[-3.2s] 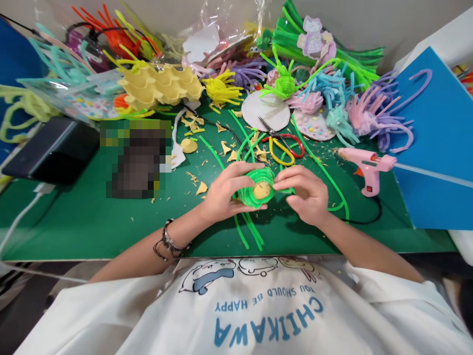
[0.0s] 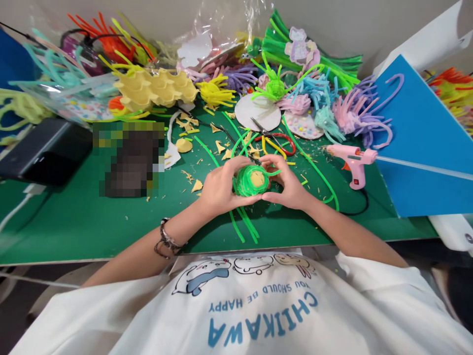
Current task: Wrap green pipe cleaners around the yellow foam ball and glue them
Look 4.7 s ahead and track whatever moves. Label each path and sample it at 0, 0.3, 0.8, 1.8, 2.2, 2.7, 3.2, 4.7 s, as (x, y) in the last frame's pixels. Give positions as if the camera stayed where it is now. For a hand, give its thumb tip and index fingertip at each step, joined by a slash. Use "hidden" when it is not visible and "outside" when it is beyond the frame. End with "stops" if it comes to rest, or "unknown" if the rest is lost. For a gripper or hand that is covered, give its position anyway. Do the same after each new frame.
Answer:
yellow foam ball wrapped in green pipe cleaners: (253, 180) (255, 180) (252, 174) (226, 30) (246, 57) (251, 72) (255, 81) hidden
scissors with red and yellow handles: (270, 138) (270, 138) (272, 141) (306, 75) (300, 94) (300, 98) (298, 103) (382, 69)
left hand: (264, 199)/(252, 164) (262, 200)/(263, 161) (260, 192)/(253, 152) (255, 97)/outside (263, 119)/(246, 14) (266, 121)/(246, 6) (266, 123)/(252, 13) unknown
right hand: (260, 197)/(259, 163) (258, 193)/(259, 160) (276, 155)/(275, 149) (285, 87)/(306, 92) (280, 106)/(308, 99) (282, 110)/(307, 104) (279, 114)/(306, 111) (335, 88)/(301, 116)

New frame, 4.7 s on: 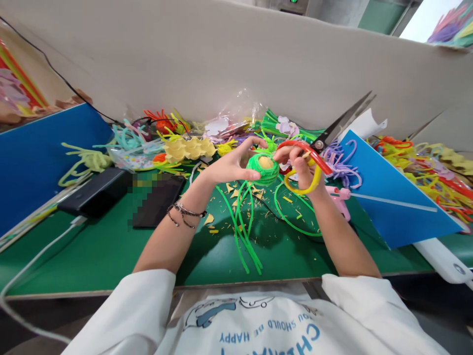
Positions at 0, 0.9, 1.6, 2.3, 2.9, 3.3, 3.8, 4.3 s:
yellow foam ball wrapped in green pipe cleaners: hidden (268, 169) (266, 168) (238, 158) stops
scissors with red and yellow handles: (316, 150) (297, 157) (305, 146) (313, 142) (317, 139) (315, 139) (317, 136) (312, 144)
right hand: (295, 158)/(286, 168) (274, 165)/(279, 163) (279, 155)/(293, 159) unknown

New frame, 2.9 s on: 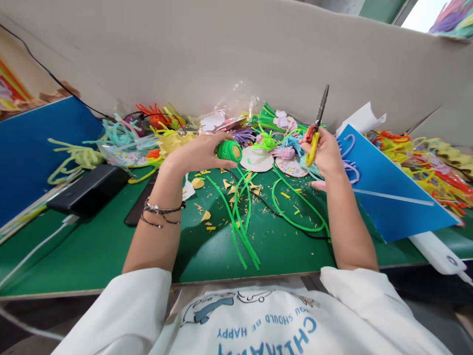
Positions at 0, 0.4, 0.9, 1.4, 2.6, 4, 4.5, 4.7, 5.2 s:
yellow foam ball wrapped in green pipe cleaners: (230, 152) (231, 153) (232, 154) (232, 154) (237, 140) (255, 159) (257, 155) (233, 125) (237, 129)
scissors with red and yellow handles: (315, 132) (313, 132) (314, 129) (310, 137) (279, 179) stops
green pipe cleaner: hidden hidden hidden hidden hidden (280, 129) (284, 121) (309, 117) (284, 128)
left hand: (238, 166)/(233, 139) (238, 167)/(234, 141) (239, 168)/(238, 145) (239, 168)/(238, 144) (243, 165)/(246, 120) (259, 176)/(268, 144) (259, 169)/(270, 136) (221, 114)/(253, 126) (224, 116)/(256, 125)
right hand: (294, 142)/(308, 140) (290, 144)/(307, 142) (294, 134)/(303, 142) (293, 134)/(302, 155) (250, 179)/(252, 179) (263, 155)/(263, 145) (270, 151)/(271, 142) (286, 142)/(288, 133) (293, 130)/(286, 147)

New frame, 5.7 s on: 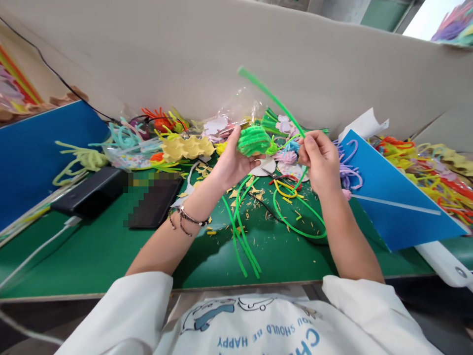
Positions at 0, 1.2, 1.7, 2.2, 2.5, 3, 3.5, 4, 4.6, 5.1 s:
yellow foam ball wrapped in green pipe cleaners: (253, 141) (272, 150) (267, 148) (258, 143) (252, 139) (252, 142) (270, 157) (279, 161) (261, 172) (251, 198)
green pipe cleaner: (299, 130) (263, 124) (292, 132) (282, 143) (282, 149) (286, 152) (287, 153) (289, 153) (353, 204) (356, 220)
left hand: (242, 124)/(265, 138) (273, 167)/(268, 139) (266, 164)/(267, 133) (264, 160)/(257, 128) (261, 156)/(241, 108) (260, 157)/(256, 122) (270, 169)/(276, 137) (273, 171)/(284, 145) (269, 193)/(266, 154) (258, 213)/(251, 190)
right hand: (303, 135)/(300, 145) (282, 150)/(279, 156) (286, 142)/(288, 153) (287, 145)/(289, 162) (286, 154)/(289, 168) (285, 160)/(286, 163) (268, 162)/(276, 146) (273, 167)/(279, 148) (350, 176)/(359, 201) (344, 215)/(350, 211)

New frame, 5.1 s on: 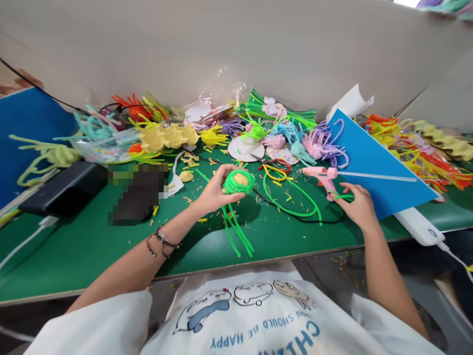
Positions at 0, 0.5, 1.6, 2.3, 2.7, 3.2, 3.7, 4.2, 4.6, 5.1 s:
pink hot glue gun: (324, 177) (311, 152) (258, 165) (258, 165) (256, 164) (256, 164) (263, 167) stops
green pipe cleaner: (342, 197) (336, 172) (291, 188) stops
right hand: (332, 193)/(337, 189) (317, 170)/(324, 175) (276, 194)/(277, 188) (276, 193)/(279, 192) (278, 191)/(281, 190) (279, 191)/(286, 190) (275, 194)/(278, 193) (280, 190)/(284, 193) (267, 193)/(281, 197) (276, 193)/(285, 195)

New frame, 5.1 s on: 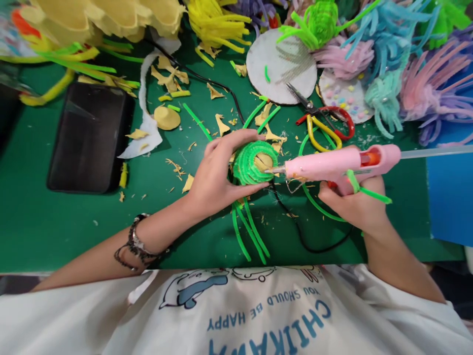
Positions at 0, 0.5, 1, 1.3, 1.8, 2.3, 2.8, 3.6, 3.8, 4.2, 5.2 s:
yellow foam ball wrapped in green pipe cleaners: (256, 164) (251, 158) (242, 156) (248, 169) (249, 166) (260, 181) (257, 179) (256, 180) (256, 183) (253, 176) (253, 174)
pink hot glue gun: (342, 165) (354, 157) (343, 144) (347, 145) (335, 146) stops
green pipe cleaner: (358, 188) (365, 180) (353, 163) (358, 163) (370, 214) (313, 216) (303, 176) (299, 195) (298, 197) (291, 189) (275, 188)
left hand: (267, 186)/(262, 136) (266, 181)/(252, 129) (259, 173)/(249, 129) (259, 185)/(261, 150) (251, 175)/(260, 142) (270, 204)/(274, 156) (271, 197)/(267, 155) (275, 195)/(264, 155) (274, 194)/(266, 158) (274, 200)/(263, 151) (272, 202)/(262, 145)
right hand: (321, 184)/(340, 196) (329, 175)/(349, 186) (326, 154)/(328, 151) (327, 164)/(342, 144) (364, 205)/(369, 184) (308, 207)/(321, 218) (270, 173)/(299, 184) (265, 186)/(295, 205) (264, 186)/(292, 207) (277, 190)/(276, 190) (281, 184)/(264, 192)

